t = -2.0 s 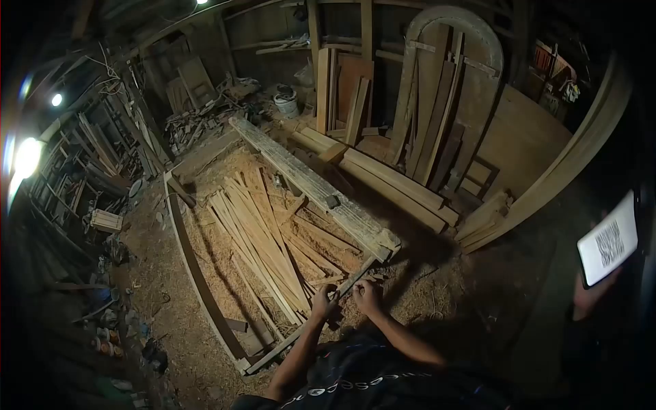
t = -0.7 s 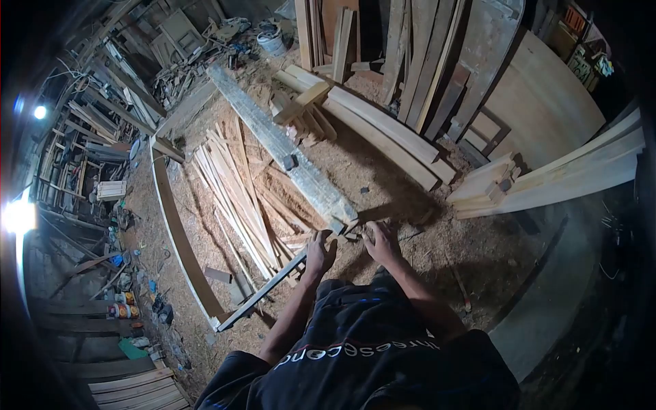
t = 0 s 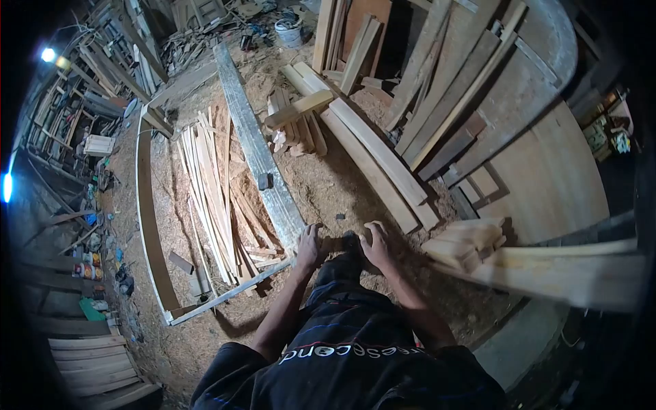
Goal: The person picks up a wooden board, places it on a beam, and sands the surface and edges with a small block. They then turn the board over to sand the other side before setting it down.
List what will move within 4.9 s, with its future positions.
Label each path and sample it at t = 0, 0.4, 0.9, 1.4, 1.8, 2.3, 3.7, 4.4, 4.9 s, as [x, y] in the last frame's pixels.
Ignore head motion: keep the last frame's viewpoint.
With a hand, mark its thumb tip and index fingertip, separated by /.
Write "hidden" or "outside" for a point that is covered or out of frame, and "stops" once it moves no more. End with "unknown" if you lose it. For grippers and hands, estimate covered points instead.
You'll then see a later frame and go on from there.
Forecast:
short pale wooden board: [299, 109] [299, 109] [299, 109] [299, 109] [299, 109] [299, 109] [297, 109] [297, 88] [271, 77]
left hand: [327, 238]/[320, 225] [332, 178]/[324, 166] [319, 136]/[309, 128] [322, 103]/[312, 99] [310, 95]/[303, 95] [289, 89]/[284, 88] [293, 116]/[286, 106] [296, 96]/[285, 88] [266, 87]/[258, 81]
right hand: [361, 236]/[366, 225] [364, 167]/[367, 157] [351, 120]/[352, 111] [342, 93]/[342, 86] [337, 86]/[337, 79] [311, 80]/[311, 73] [310, 107]/[298, 98] [311, 83]/[296, 76] [287, 70]/[267, 66]

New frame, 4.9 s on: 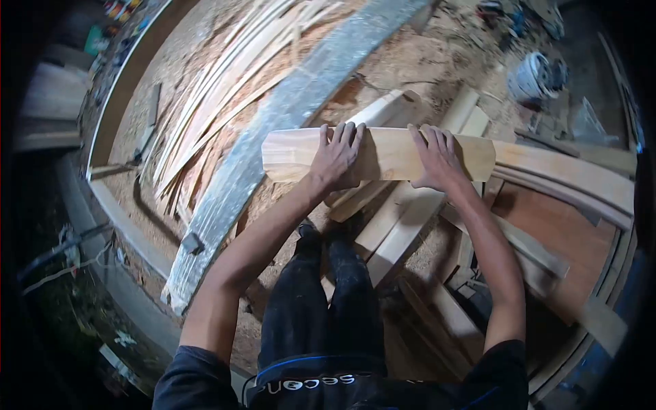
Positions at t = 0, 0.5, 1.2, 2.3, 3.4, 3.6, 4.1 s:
short pale wooden board: [381, 155] [261, 161] [228, 189] stops
small dark sanding block: [192, 243] [192, 243] [192, 243] [189, 254] [188, 236] [191, 229] [191, 235]
left hand: [350, 153]/[359, 124] [248, 196]/[221, 156] [229, 220]/[194, 190] [187, 270]/[171, 269] [185, 256]/[171, 252] stops
right hand: [414, 183]/[413, 126] [300, 168]/[258, 124] [256, 179]/[217, 153] [178, 263]/[165, 251] [175, 252]/[157, 233] [178, 247]/[165, 233] [181, 252]/[166, 244]

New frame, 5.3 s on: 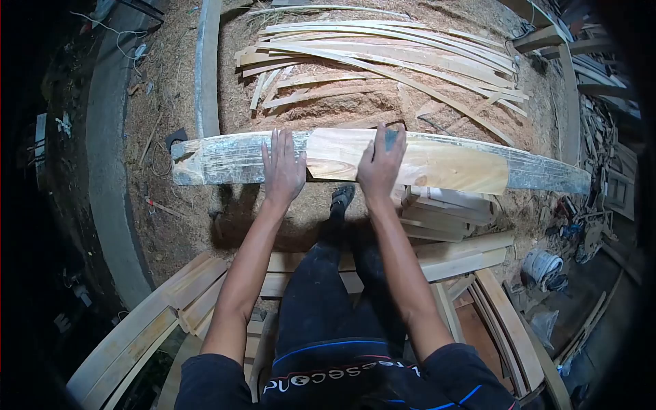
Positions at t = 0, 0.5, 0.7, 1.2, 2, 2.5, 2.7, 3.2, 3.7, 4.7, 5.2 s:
short pale wooden board: [412, 161] [414, 161] [415, 164] [412, 163] [408, 164] [413, 163] [419, 164] [417, 163] [417, 165] [418, 165] [424, 166]
small dark sanding block: [391, 139] [414, 147] [366, 155] [353, 171] [332, 174] [356, 157] [419, 155] [468, 170] [480, 165] [508, 169] [510, 174]
left hand: [304, 156]/[287, 133] [303, 155]/[296, 131] [305, 151]/[306, 125] [310, 148]/[314, 124] [302, 152]/[299, 129] [306, 155]/[312, 127] [314, 151]/[320, 124] [366, 159]/[359, 128] [400, 159]/[396, 128] [430, 153]/[426, 134] [428, 154]/[424, 135]
right hand: [373, 144]/[383, 123] [399, 148]/[411, 128] [362, 165]/[365, 140] [349, 178]/[355, 154] [328, 182]/[335, 156] [351, 167]/[355, 143] [404, 161]/[412, 141] [448, 170]/[460, 153] [468, 163]/[480, 149] [499, 167]/[505, 156] [499, 173]/[506, 160]

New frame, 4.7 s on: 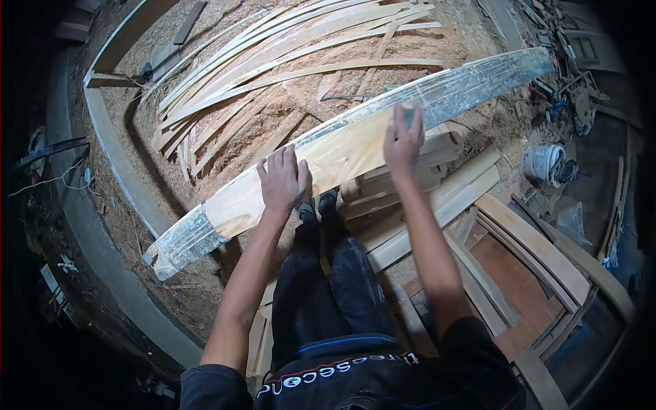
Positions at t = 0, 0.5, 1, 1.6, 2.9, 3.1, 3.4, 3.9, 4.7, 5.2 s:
short pale wooden board: [316, 167] [322, 164] [321, 162] [315, 166] [305, 172] [303, 174] [299, 176] [292, 179] [293, 184] [271, 179]
small dark sanding block: [408, 117] [414, 122] [389, 126] [333, 154] [295, 161] [304, 161] [283, 168] [300, 150] [300, 161] [280, 165]
left hand: [303, 161]/[291, 144] [303, 163]/[290, 146] [303, 162]/[291, 143] [306, 168]/[286, 143] [265, 185]/[242, 168] [260, 190]/[240, 172] [257, 193]/[236, 177] [263, 193]/[240, 173] [269, 214]/[241, 189] [227, 199]/[218, 191]
right hand: [394, 123]/[397, 104] [398, 129]/[400, 109] [375, 133]/[379, 113] [326, 167]/[323, 142] [286, 178]/[280, 153] [296, 178]/[287, 153] [275, 185]/[267, 161] [295, 175]/[289, 137] [313, 182]/[289, 158] [281, 179]/[266, 168]

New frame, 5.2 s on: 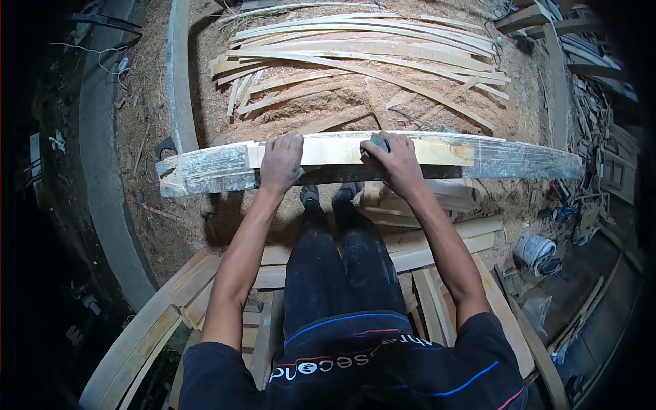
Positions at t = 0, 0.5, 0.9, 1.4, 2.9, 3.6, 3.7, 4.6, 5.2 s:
short pale wooden board: [359, 154] [358, 163] [356, 165] [347, 166] [336, 167] [337, 167] [337, 166] [347, 166] [366, 163]
small dark sanding block: [376, 147] [376, 156] [323, 160] [286, 162] [283, 161] [320, 158] [324, 157] [345, 157] [387, 155]
left hand: [301, 150]/[299, 137] [295, 187]/[267, 147] [276, 191]/[249, 153] [261, 197]/[243, 156] [249, 196]/[226, 156] [248, 190]/[225, 150] [250, 191]/[226, 150] [260, 189]/[240, 152] [280, 190]/[259, 151]
right hand: [369, 158]/[365, 142] [366, 168]/[373, 142] [311, 174]/[323, 145] [273, 179]/[280, 149] [270, 177]/[280, 155] [303, 169]/[316, 151] [306, 170]/[320, 152] [332, 168]/[339, 141] [368, 166]/[382, 142]

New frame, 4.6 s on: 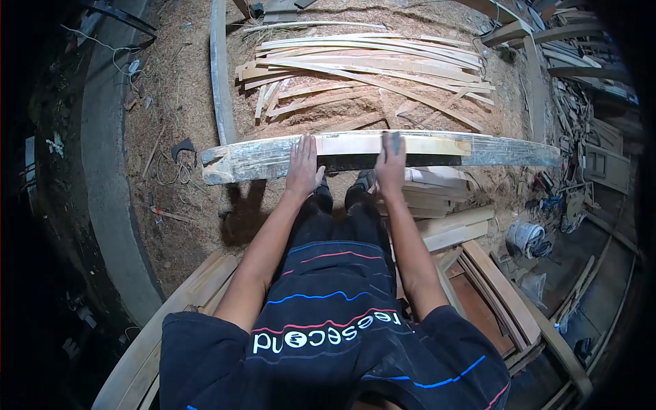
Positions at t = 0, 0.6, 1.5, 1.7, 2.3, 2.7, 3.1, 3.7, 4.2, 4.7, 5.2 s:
short pale wooden board: [394, 149] [404, 147] stops
small dark sanding block: [393, 142] [418, 142] [448, 143] [444, 143] [453, 147] [461, 148] [461, 149] [452, 146] [468, 144] [434, 152] [431, 153]
left hand: [323, 168]/[311, 137] [340, 169]/[328, 137] [390, 165]/[382, 134] [398, 163]/[392, 133] [401, 165]/[397, 135] unknown
right hand: [383, 150]/[389, 131] [405, 150]/[414, 134] [440, 153]/[448, 138] [436, 152]/[443, 137] [449, 157]/[454, 141] [453, 157]/[461, 143] [450, 157]/[460, 144] [446, 157]/[453, 141] [464, 151]/[475, 138] [438, 150]/[439, 143] [435, 148]/[435, 143]

